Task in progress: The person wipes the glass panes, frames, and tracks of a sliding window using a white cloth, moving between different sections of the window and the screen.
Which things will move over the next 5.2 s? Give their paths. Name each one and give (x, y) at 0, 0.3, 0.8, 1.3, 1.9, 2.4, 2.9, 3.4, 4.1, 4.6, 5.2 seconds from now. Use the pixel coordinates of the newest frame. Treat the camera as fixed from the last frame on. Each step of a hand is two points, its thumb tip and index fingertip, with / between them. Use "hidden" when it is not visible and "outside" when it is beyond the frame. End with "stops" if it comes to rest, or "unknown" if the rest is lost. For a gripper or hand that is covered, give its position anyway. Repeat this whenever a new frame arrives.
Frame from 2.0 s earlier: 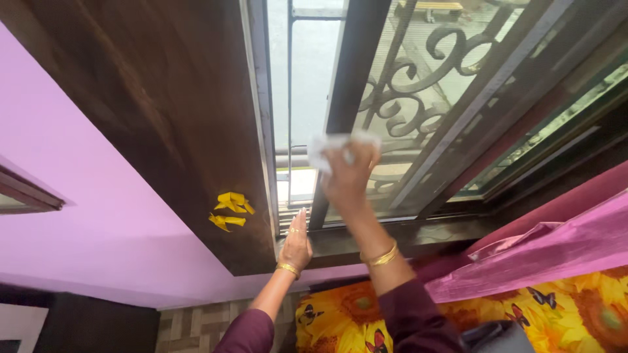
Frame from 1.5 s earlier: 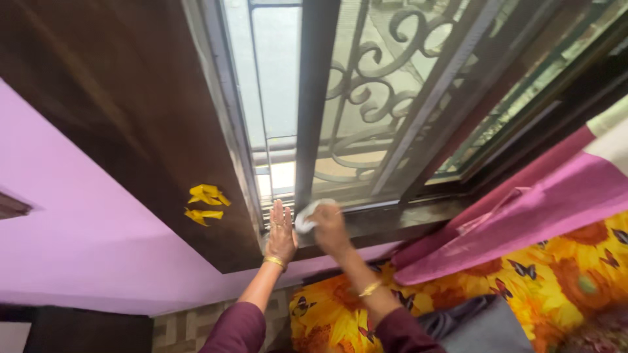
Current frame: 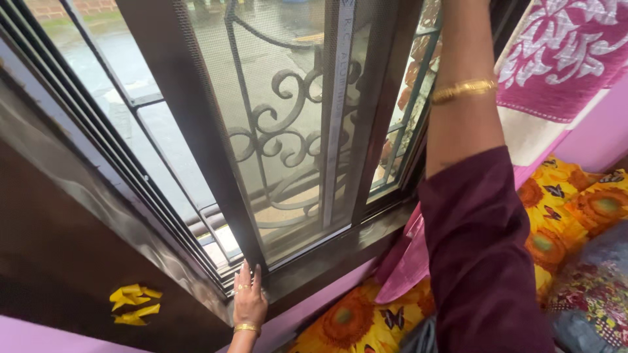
white cloth: (371, 145) (399, 52) (356, 229) (293, 265) (357, 212) (290, 228) (287, 245) (262, 77) (350, 114) (317, 247) (346, 181)
left hand: (257, 289)/(257, 264) (258, 294)/(257, 267) (259, 293)/(258, 266) (254, 296)/(256, 270) (255, 295)/(244, 269) stops
right hand: (414, 52)/(440, 20) (402, 73)/(411, 53) (352, 239)/(351, 227) (306, 271)/(298, 259) (351, 219)/(358, 211) (309, 238)/(308, 229) (292, 251)/(288, 251) (281, 108)/(278, 79) (350, 145)/(346, 133) (321, 251)/(314, 245) (339, 199)/(339, 188)

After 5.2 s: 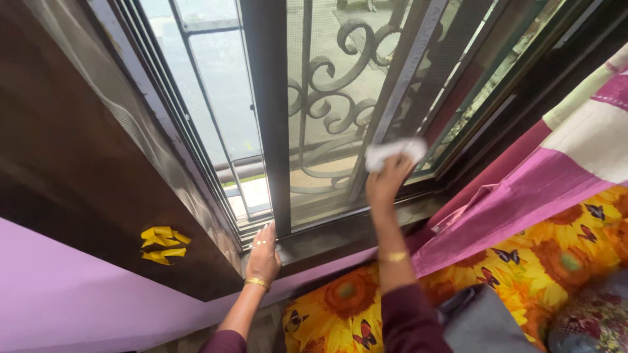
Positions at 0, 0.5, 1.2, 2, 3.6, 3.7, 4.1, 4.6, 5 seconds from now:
white cloth: (394, 154) (407, 82) (316, 177) (315, 236) hidden hidden hidden hidden (300, 109)
brown-framed sliding mesh screen: (351, 108) (351, 108) (351, 108) (351, 108) (351, 108) (351, 108) (351, 108) (413, 69) (402, 76)
right hand: (381, 171)/(385, 160) (392, 120)/(395, 102) (331, 197)/(324, 183) (318, 242)/(311, 236) (307, 243)/(302, 224) (311, 240)/(306, 223) (319, 223)/(317, 204) (323, 209)/(327, 172) (323, 211)/(323, 173)

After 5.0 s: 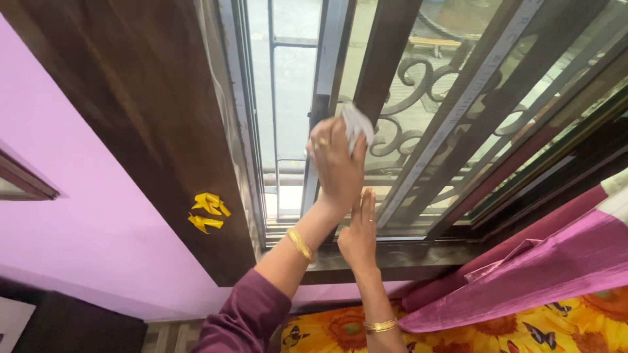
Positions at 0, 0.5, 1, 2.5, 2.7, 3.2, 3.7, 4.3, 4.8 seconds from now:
white cloth: (355, 125) (330, 209) (318, 235) hidden outside outside (326, 64) (312, 164) (310, 191)
brown-framed sliding mesh screen: (453, 113) (443, 121) (477, 94) stops
left hand: (362, 138)/(343, 117) (335, 215)/(324, 200) (323, 241)/(319, 230) outside outside outside (333, 78)/(315, 62) (320, 171)/(303, 159) (316, 198)/(304, 185)
right hand: (351, 226)/(359, 190) (354, 227)/(359, 193) (357, 227)/(360, 193) (338, 216)/(346, 183) (334, 213)/(346, 181) (334, 215)/(346, 181) (335, 215)/(346, 180) (334, 221)/(342, 185) (334, 221)/(343, 186)

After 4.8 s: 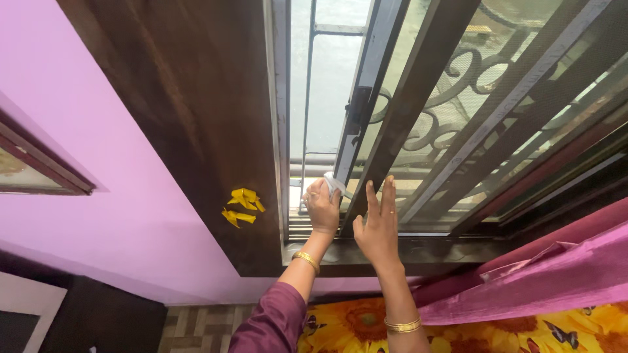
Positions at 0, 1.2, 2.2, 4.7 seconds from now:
white cloth: (334, 184) (329, 216) (380, 157) (429, 242)
pink and cream patterned curtain: (554, 270) (554, 270) (554, 270) outside
left hand: (339, 191)/(327, 179) (329, 219)/(327, 218) (345, 218)/(343, 194) (426, 236)/(431, 225)
right hand: (359, 216)/(371, 181) (365, 227)/(373, 191) (379, 185)/(374, 155) outside

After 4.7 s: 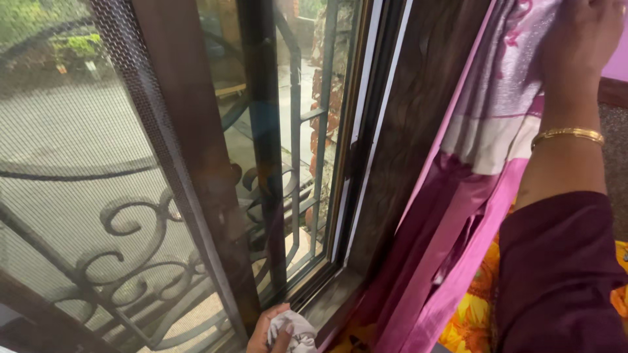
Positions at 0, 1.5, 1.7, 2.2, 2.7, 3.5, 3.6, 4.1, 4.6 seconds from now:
white cloth: (292, 331) (360, 66) (361, 93) (350, 179) (317, 220) (278, 269) (278, 277) (292, 309) (300, 299)
pink and cream patterned curtain: (481, 162) (485, 187) stops
left hand: (287, 328)/(285, 312) (277, 315)/(280, 288) (286, 317)/(285, 293) (269, 335)/(267, 307) (263, 335)/(267, 301) outside/(279, 329) outside/(284, 337) outside/(287, 345) outside/(289, 342)
right hand: (579, 16)/(573, 2) (367, 57)/(373, 45) (353, 111)/(370, 82) (339, 193)/(352, 172) unknown

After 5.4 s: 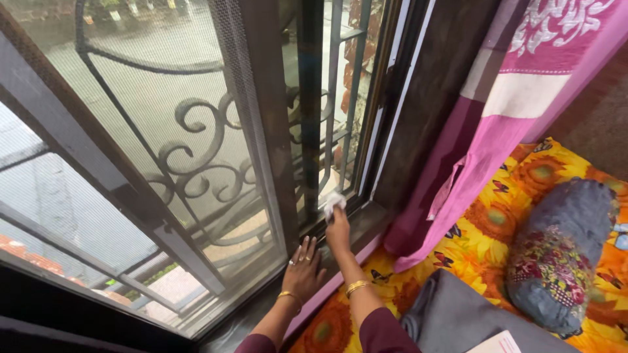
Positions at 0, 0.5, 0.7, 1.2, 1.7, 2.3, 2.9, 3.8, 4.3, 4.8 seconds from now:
white cloth: (335, 204) (362, 24) (365, 26) (369, 29) (373, 32) (356, 149) (346, 168) (324, 184) (347, 86) hidden
right hand: (332, 216)/(334, 201) (355, 61)/(368, 39) unknown

